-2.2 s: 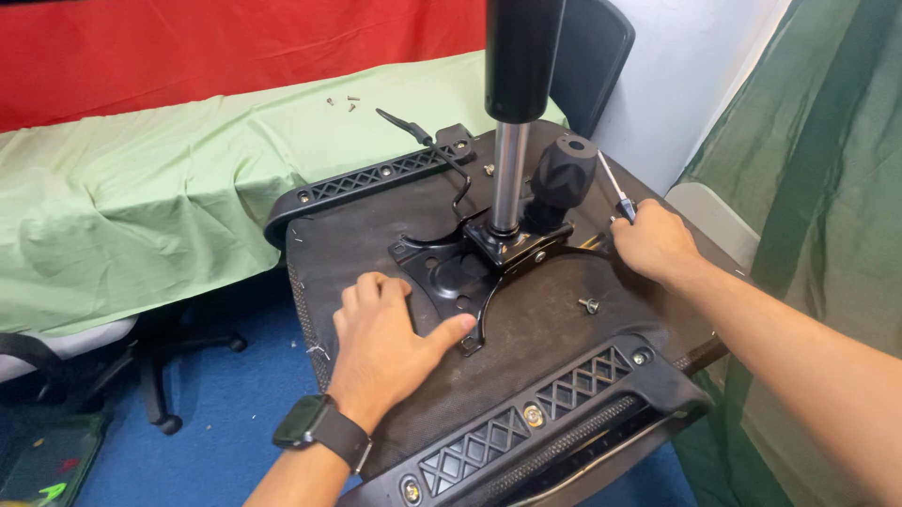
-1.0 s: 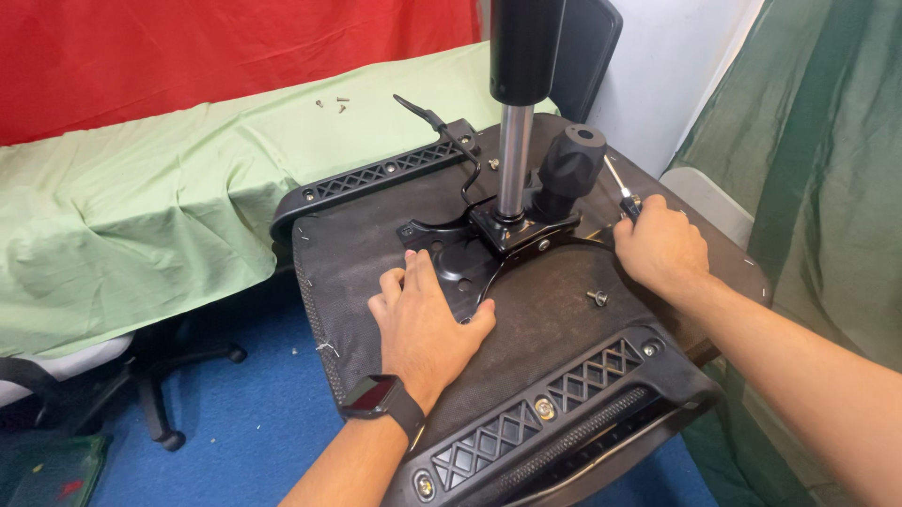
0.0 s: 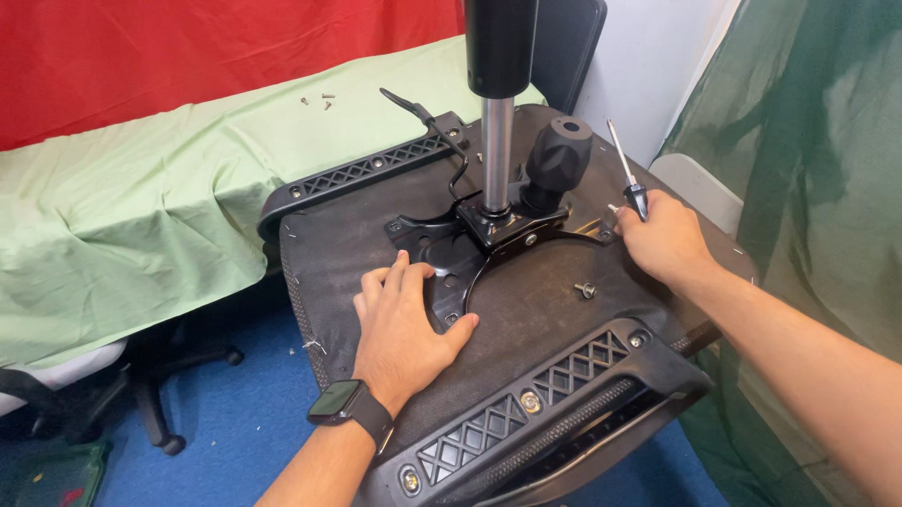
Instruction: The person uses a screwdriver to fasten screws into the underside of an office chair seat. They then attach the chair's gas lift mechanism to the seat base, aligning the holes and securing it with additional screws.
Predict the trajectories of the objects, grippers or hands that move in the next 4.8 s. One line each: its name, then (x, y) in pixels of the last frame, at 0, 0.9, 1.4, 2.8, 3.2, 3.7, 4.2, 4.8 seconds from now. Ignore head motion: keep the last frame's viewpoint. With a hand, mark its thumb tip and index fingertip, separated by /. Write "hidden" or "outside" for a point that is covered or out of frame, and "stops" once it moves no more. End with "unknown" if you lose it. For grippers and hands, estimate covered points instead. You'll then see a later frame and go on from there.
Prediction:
black-handled screwdriver: (636, 194) (630, 192) (628, 185) (649, 201) (551, 248) (501, 302) (552, 273) (582, 279)
small metal screw: (613, 208) (607, 206) (603, 199) (617, 205) (514, 264) (411, 290) hidden hidden
left hand: (470, 324)/(427, 269) (475, 321)/(463, 290) (475, 319)/(468, 296) (417, 274)/(428, 261) (487, 280)/(484, 242) (416, 291)/(411, 288) (407, 295)/(396, 271) (394, 301)/(393, 287)
right hand: (621, 210)/(631, 224) (615, 207)/(623, 221) (612, 200)/(618, 213) (630, 211)/(624, 217) (537, 262)/(530, 272) (508, 330)/(509, 319) (563, 301)/(559, 277) (580, 304)/(581, 285)

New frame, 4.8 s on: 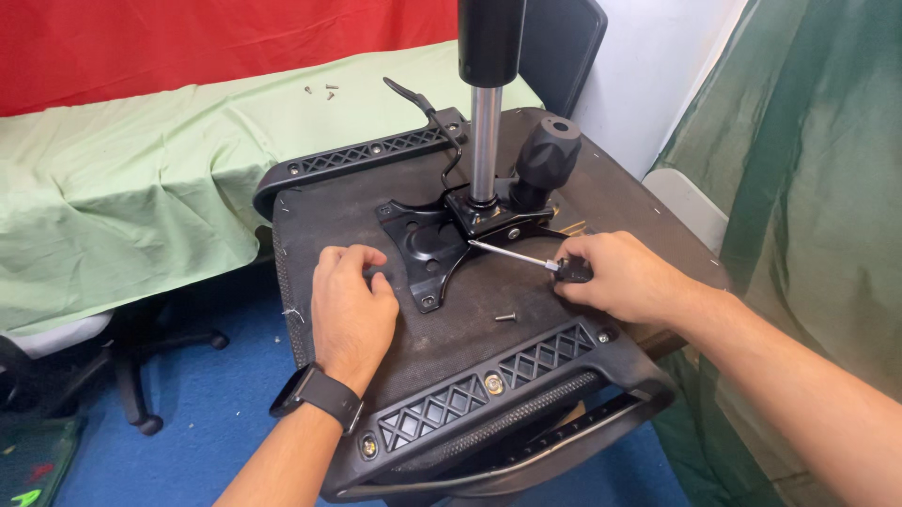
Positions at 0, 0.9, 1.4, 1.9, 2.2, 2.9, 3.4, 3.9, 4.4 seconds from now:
black-handled screwdriver: (561, 268) (441, 264) (426, 265) (423, 267) (425, 267) (435, 271) (449, 234) (450, 210) (437, 219)
left hand: (379, 276)/(379, 263) (427, 312)/(424, 297) (431, 306)/(424, 287) (431, 307)/(423, 286) (432, 308)/(423, 291) (432, 310)/(424, 301) (435, 302)/(427, 297) (434, 300)/(432, 295) (434, 298)/(430, 291)
right hand: (557, 291)/(559, 274) (440, 294)/(441, 288) (442, 286)/(437, 274) (438, 288)/(441, 272) (435, 294)/(439, 277) (436, 302)/(443, 289) (469, 237)/(463, 202) (449, 181)/(466, 133) (440, 198)/(446, 150)

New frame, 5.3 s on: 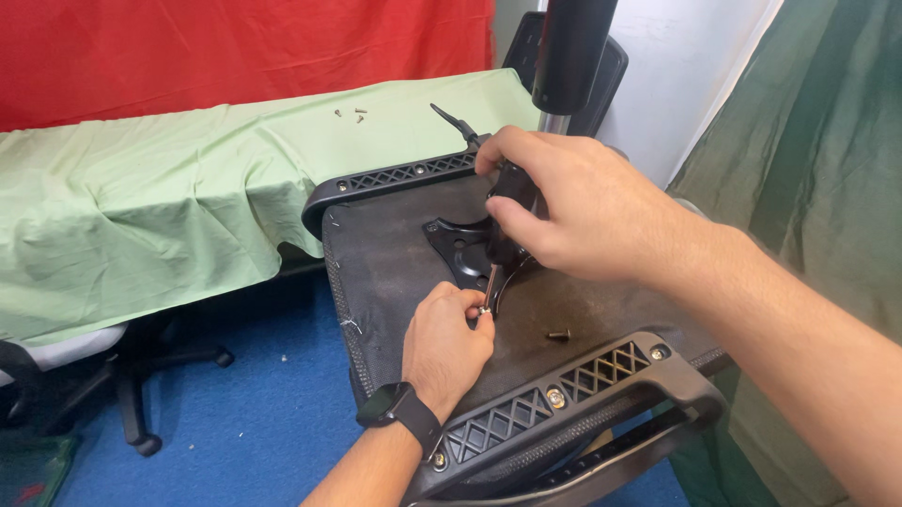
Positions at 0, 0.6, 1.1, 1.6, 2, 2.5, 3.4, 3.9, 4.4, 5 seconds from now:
right hand: (484, 203)/(487, 163) (472, 204)/(501, 181) (477, 196)/(506, 190) (477, 202)/(516, 199) (468, 189)/(491, 172) (474, 191)/(497, 183) (474, 185)/(490, 164) (472, 179)/(491, 166) (469, 177)/(492, 163) (479, 200)/(514, 196)

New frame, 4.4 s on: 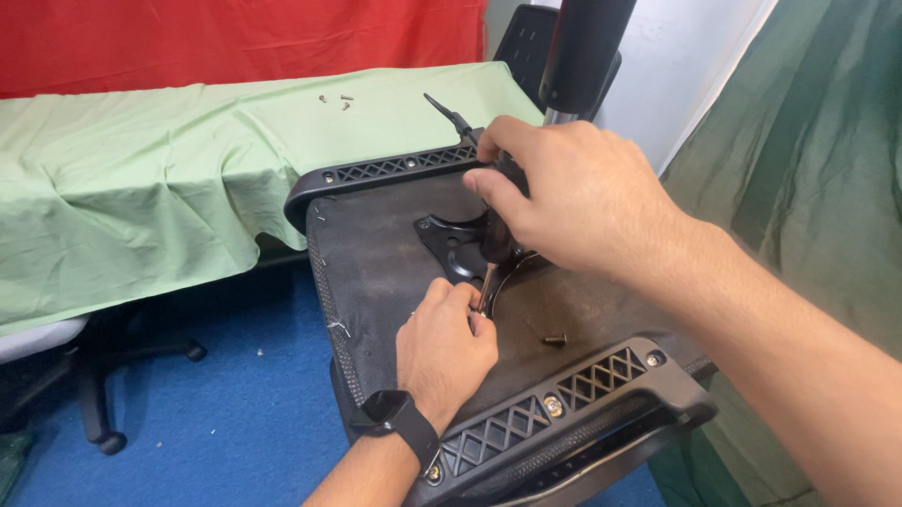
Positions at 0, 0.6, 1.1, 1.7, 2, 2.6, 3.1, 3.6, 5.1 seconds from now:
right hand: (473, 179)/(495, 164) (481, 203)/(515, 199) (481, 189)/(507, 188) (481, 194)/(511, 201) (463, 182)/(481, 174) (482, 197)/(513, 199) (487, 175)/(519, 189) (489, 158)/(508, 171) (512, 171)/(519, 182)

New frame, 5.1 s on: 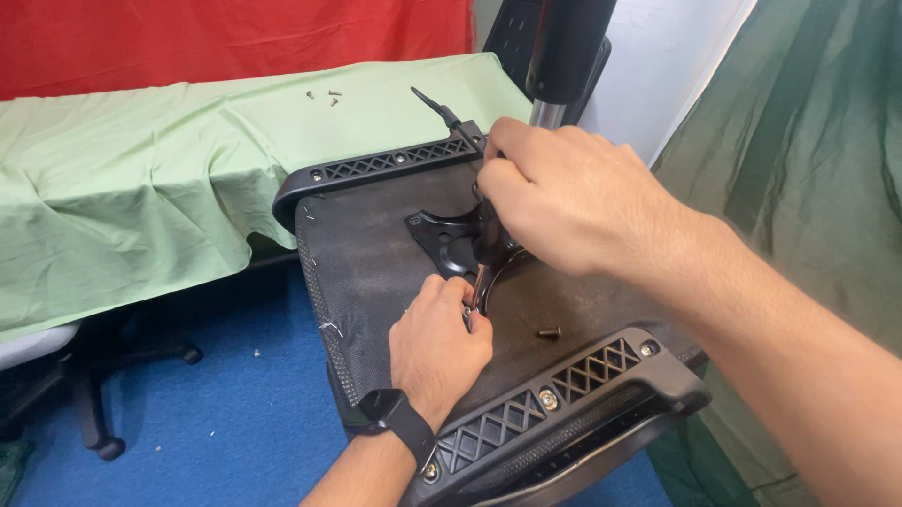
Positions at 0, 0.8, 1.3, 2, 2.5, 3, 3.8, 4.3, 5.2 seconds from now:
right hand: (498, 165)/(507, 175) (464, 184)/(492, 177) (466, 177)/(494, 180) (480, 176)/(513, 189) (485, 171)/(516, 185) (477, 175)/(510, 184) (476, 185)/(499, 186) (478, 191)/(516, 203) (468, 189)/(503, 191)

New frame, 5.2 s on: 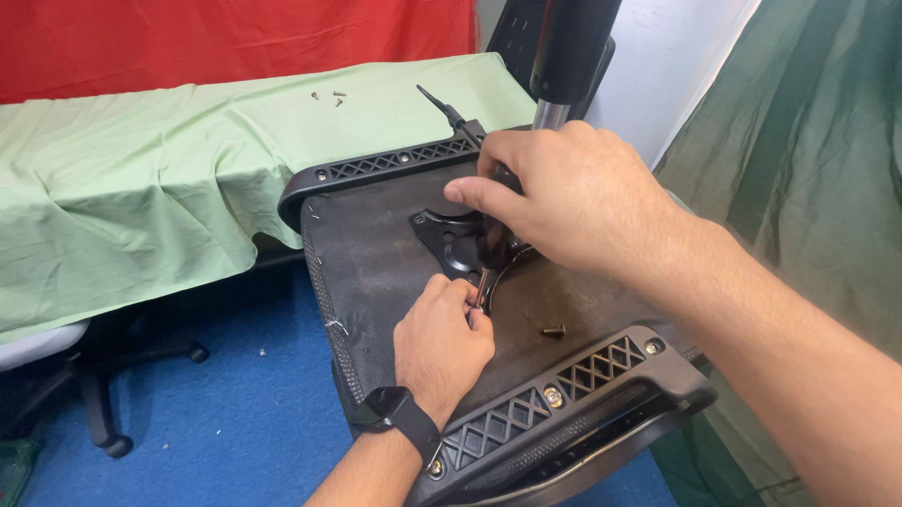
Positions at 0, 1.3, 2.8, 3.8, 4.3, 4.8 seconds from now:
right hand: (472, 190)/(506, 191) (489, 194)/(517, 180) (465, 161)/(451, 191) (491, 129)/(490, 152) (484, 230)/(490, 194) (469, 214)/(502, 192)

